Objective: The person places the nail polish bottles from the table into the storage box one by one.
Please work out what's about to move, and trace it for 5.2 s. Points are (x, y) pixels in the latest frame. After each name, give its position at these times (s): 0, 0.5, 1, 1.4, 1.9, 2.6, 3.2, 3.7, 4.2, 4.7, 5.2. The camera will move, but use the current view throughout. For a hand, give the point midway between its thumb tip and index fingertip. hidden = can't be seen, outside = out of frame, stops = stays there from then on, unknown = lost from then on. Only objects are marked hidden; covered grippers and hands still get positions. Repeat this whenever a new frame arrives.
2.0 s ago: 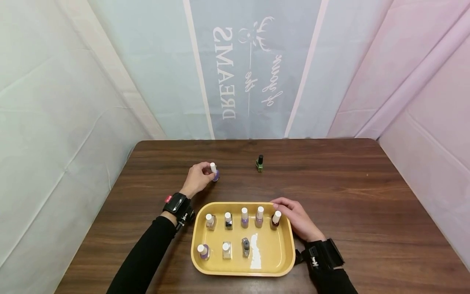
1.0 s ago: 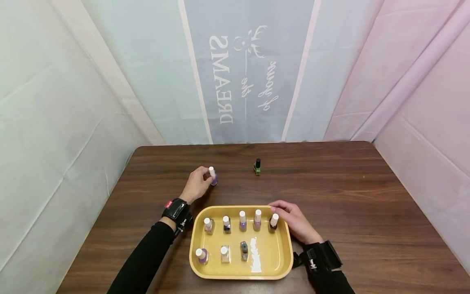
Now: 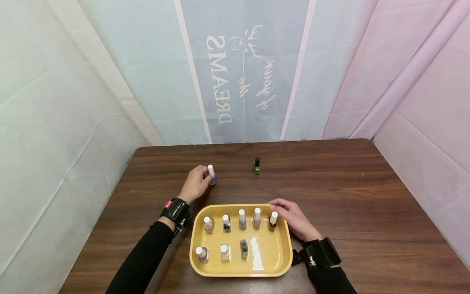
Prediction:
purple nail polish bottle with white cap: (211, 175) (212, 174) (216, 175) (219, 178) (224, 183) (232, 191) (247, 204) (254, 214) (260, 222) (261, 232) (262, 238)
left hand: (215, 177) (215, 177) (219, 178) (222, 181) (227, 187) (236, 196) (250, 210) (258, 219) (263, 228) (265, 234) (265, 242)

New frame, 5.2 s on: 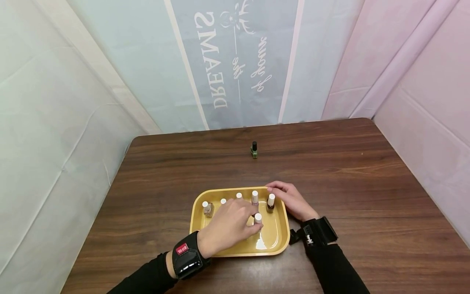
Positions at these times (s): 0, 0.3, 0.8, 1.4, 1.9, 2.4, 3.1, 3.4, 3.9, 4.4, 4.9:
left hand: (261, 226) (261, 228) (260, 229) (258, 231) (258, 231) (258, 231) (258, 231) (257, 231) (261, 222) (257, 194) (253, 159)

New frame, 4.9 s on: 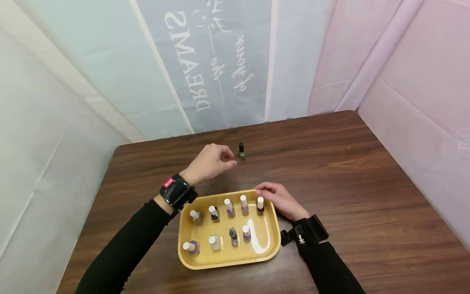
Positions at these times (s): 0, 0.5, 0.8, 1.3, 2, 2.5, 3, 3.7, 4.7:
left hand: (238, 162) (240, 149) (242, 149) (246, 150) (246, 151) (246, 151) (244, 151) (242, 153) (239, 155)

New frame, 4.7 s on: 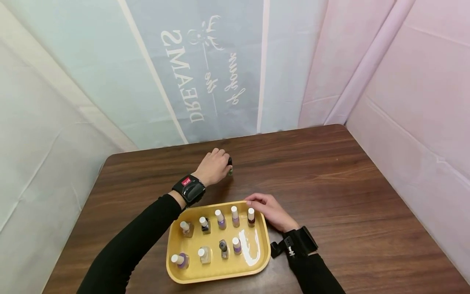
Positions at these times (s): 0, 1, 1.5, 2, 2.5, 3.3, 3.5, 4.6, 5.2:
green nail polish bottle with black cap: (230, 167) (236, 176) (239, 182) (243, 188) (244, 198) (253, 217) (255, 219) (256, 234) (257, 240)
left hand: (232, 165) (238, 175) (241, 183) (244, 190) (245, 200) (254, 219) (255, 220) (257, 237) (259, 242)

